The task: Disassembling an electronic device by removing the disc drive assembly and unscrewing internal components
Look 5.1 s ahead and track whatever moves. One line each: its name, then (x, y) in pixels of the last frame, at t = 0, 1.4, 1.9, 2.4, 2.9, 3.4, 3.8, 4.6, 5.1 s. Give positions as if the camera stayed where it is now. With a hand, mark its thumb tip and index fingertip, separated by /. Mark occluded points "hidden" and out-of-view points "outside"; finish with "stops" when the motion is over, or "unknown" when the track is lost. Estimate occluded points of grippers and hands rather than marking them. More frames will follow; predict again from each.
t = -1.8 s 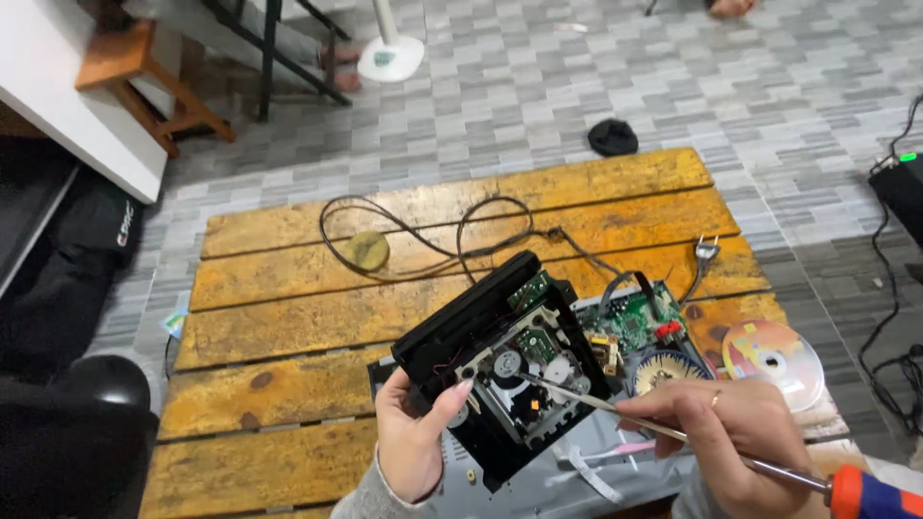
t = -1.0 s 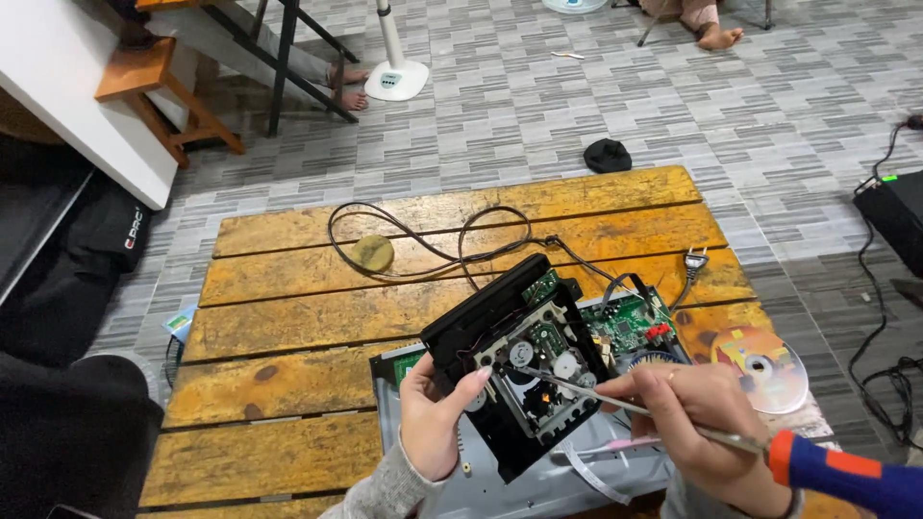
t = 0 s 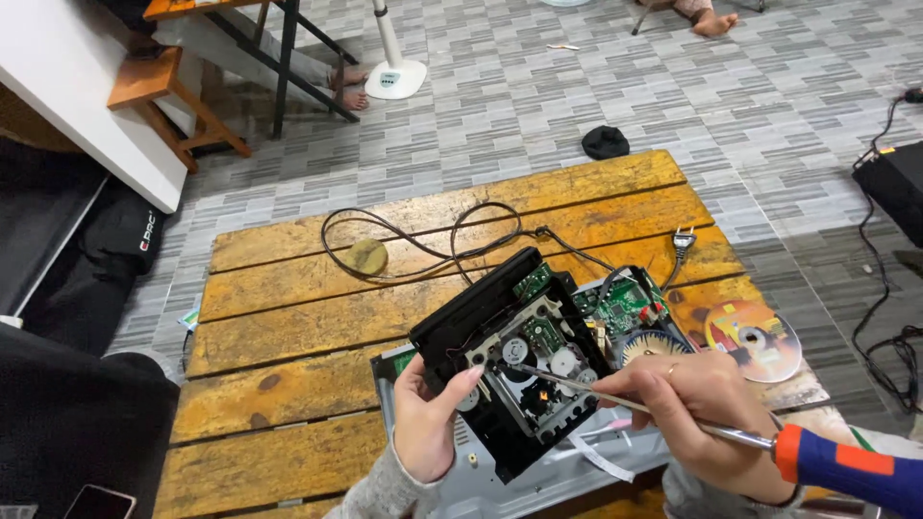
black disc drive assembly: (511, 362) (507, 335) (508, 333) (513, 338) (526, 352) (522, 344) (518, 334) (505, 327) (504, 331)
long screwdriver with orange and blue handle: (743, 437) (729, 391) (747, 410) (733, 410) (756, 423) (744, 419) (737, 443) (735, 451) (750, 457)
left hand: (477, 380)/(460, 347) (463, 354)/(451, 330) (468, 360)/(452, 330) (473, 365)/(458, 333) (482, 364)/(472, 329) (477, 360)/(467, 329) (483, 360)/(469, 327) (482, 365)/(459, 326) (476, 364)/(453, 326)
right hand: (639, 378)/(601, 399) (659, 331)/(616, 349) (692, 348)/(648, 360) (726, 355)/(657, 380) (693, 366)/(635, 383) (691, 360)/(636, 380) (694, 385)/(640, 395) (629, 401)/(617, 391) (649, 420)/(636, 404)

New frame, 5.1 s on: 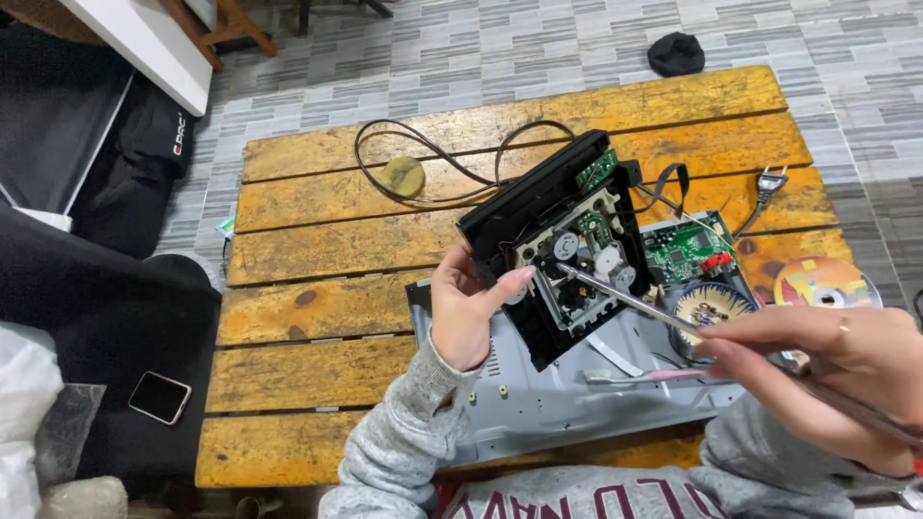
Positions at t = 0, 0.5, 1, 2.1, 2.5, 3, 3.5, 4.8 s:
black disc drive assembly: (558, 248) (557, 246) (553, 245) (552, 240) (542, 230) (538, 232) (549, 242) (568, 265)
long screwdriver with orange and blue handle: (851, 408) (831, 400) (827, 402) (833, 395) (804, 389) (785, 409) (804, 388) (829, 407)
left hand: (524, 282)/(501, 240) (526, 284)/(502, 242) (520, 283)/(498, 240) (528, 287)/(502, 240) (523, 280)/(495, 242) (518, 276)/(490, 242) (519, 282)/(491, 252) (532, 305)/(518, 260)
right hand: (724, 356)/(712, 338) (696, 346)/(691, 326) (691, 353)/(682, 331) (686, 347)/(683, 325) (664, 325)/(646, 309) (647, 336)/(644, 333) (666, 314)/(665, 332) (735, 309)/(737, 331)

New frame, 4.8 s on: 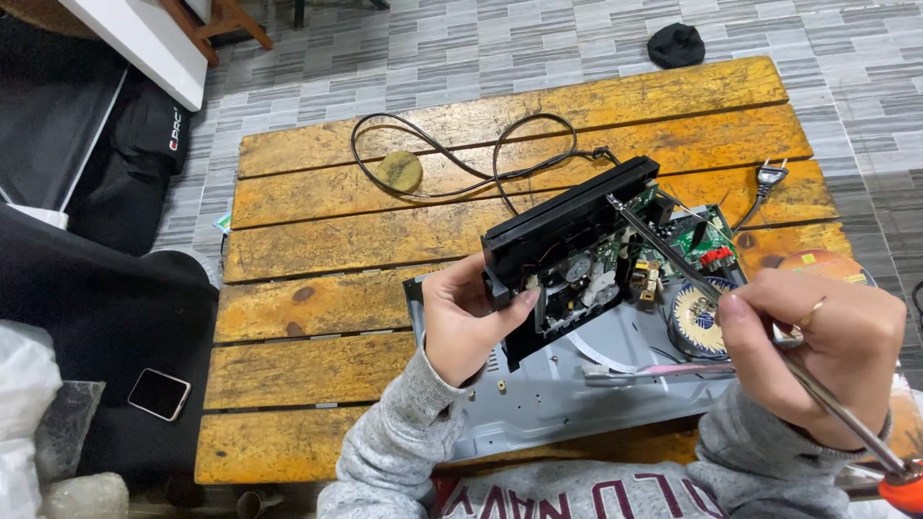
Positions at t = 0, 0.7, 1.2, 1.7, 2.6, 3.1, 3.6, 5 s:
black disc drive assembly: (565, 262) (567, 264) (567, 264) (564, 263) (560, 258) (564, 263) (550, 248) (547, 269)
left hand: (530, 304)/(515, 258) (531, 304)/(518, 259) (532, 304)/(518, 258) (532, 304)/(517, 258) (525, 301)/(511, 260) (527, 304)/(512, 262) (513, 296)/(495, 253) (501, 299)/(488, 267)
right hand: (734, 306)/(737, 329) (738, 307)/(741, 329) (737, 304)/(741, 328) (736, 304)/(742, 328) (725, 319)/(725, 338) (732, 318)/(731, 343) (733, 336)/(724, 361) unknown

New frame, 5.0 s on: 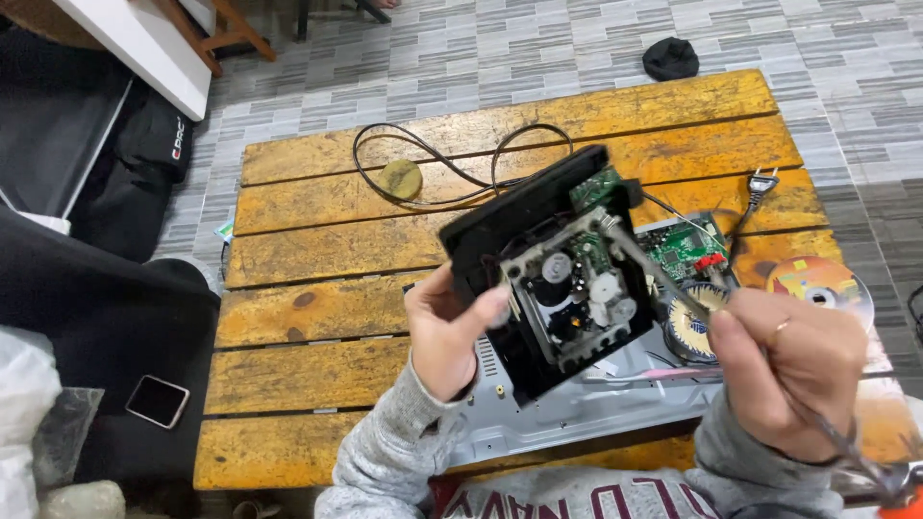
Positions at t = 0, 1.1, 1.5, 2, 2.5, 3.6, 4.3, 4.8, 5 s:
black disc drive assembly: (549, 275) (554, 269) (551, 265) (553, 267) (558, 267) (538, 362) (558, 372) stops
long screwdriver with orange and blue handle: hidden (867, 402) (864, 397) (863, 396) (894, 408) (669, 272) (646, 269) stops
left hand: (504, 305)/(492, 273) (514, 305)/(500, 264) (512, 304)/(498, 262) (511, 305)/(499, 266) (515, 299)/(505, 260) (498, 337)/(469, 333) (658, 298)/(654, 260) (659, 281)/(656, 265) (663, 279)/(656, 265)

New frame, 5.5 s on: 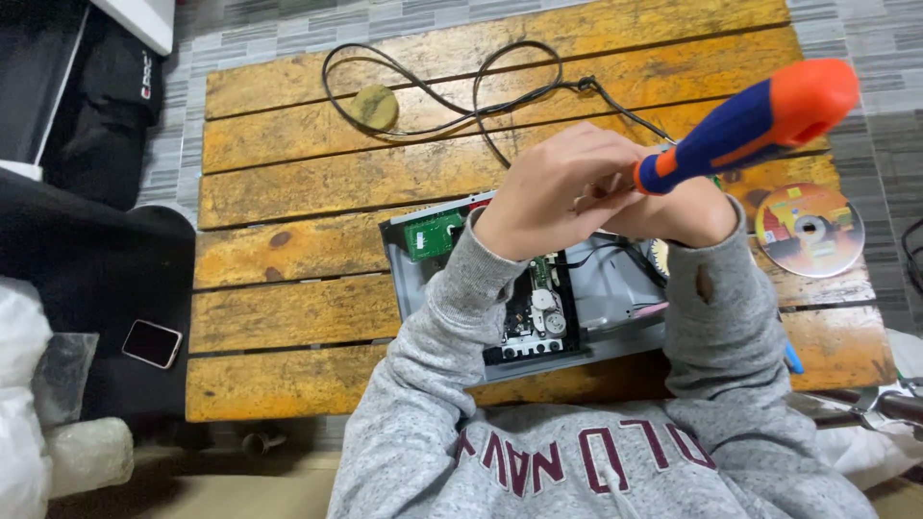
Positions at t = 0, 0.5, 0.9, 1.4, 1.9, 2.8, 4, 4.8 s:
long screwdriver with orange and blue handle: (632, 185) (634, 182) (630, 182) (634, 183) (631, 185) (628, 167) (611, 137) (613, 158)
left hand: (641, 193)/(640, 176) (644, 186)/(650, 169) (641, 186)/(646, 169) (643, 185)/(646, 170) (641, 188)/(645, 168) (633, 172)/(622, 161) (625, 142)/(620, 127) (631, 159)/(614, 136)
right hand: (597, 211)/(601, 195) (596, 195)/(611, 197) (598, 198)/(614, 200) (600, 194)/(619, 198) (594, 191)/(616, 197) (600, 190)/(613, 199) (604, 187)/(598, 160) (629, 178)/(666, 85)

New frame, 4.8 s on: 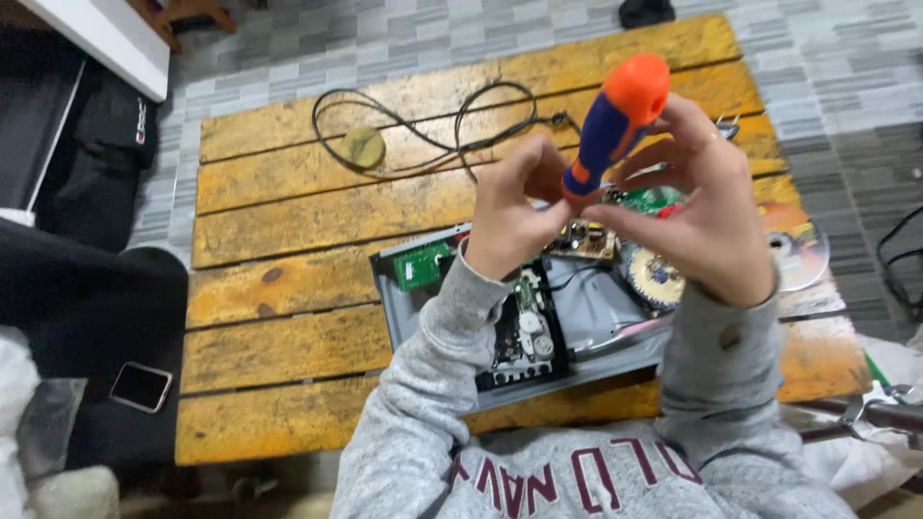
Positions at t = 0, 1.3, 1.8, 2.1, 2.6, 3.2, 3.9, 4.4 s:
long screwdriver with orange and blue handle: (574, 198) (568, 210) (560, 213) (556, 218) (553, 231) (559, 230) (558, 225) (554, 223)
left hand: (591, 198)/(573, 178) (585, 227)/(586, 202) (576, 236)/(585, 191) (578, 247)/(587, 194) (556, 246)/(567, 214) (559, 248)/(573, 226) (563, 242)/(581, 220) (563, 243)/(571, 220)
right hand: (589, 216)/(614, 133) (566, 218)/(612, 112) (594, 218)/(626, 115) (594, 222)/(639, 119) (575, 236)/(627, 139) (581, 235)/(658, 130) (589, 226)/(650, 142) (584, 227)/(644, 111)

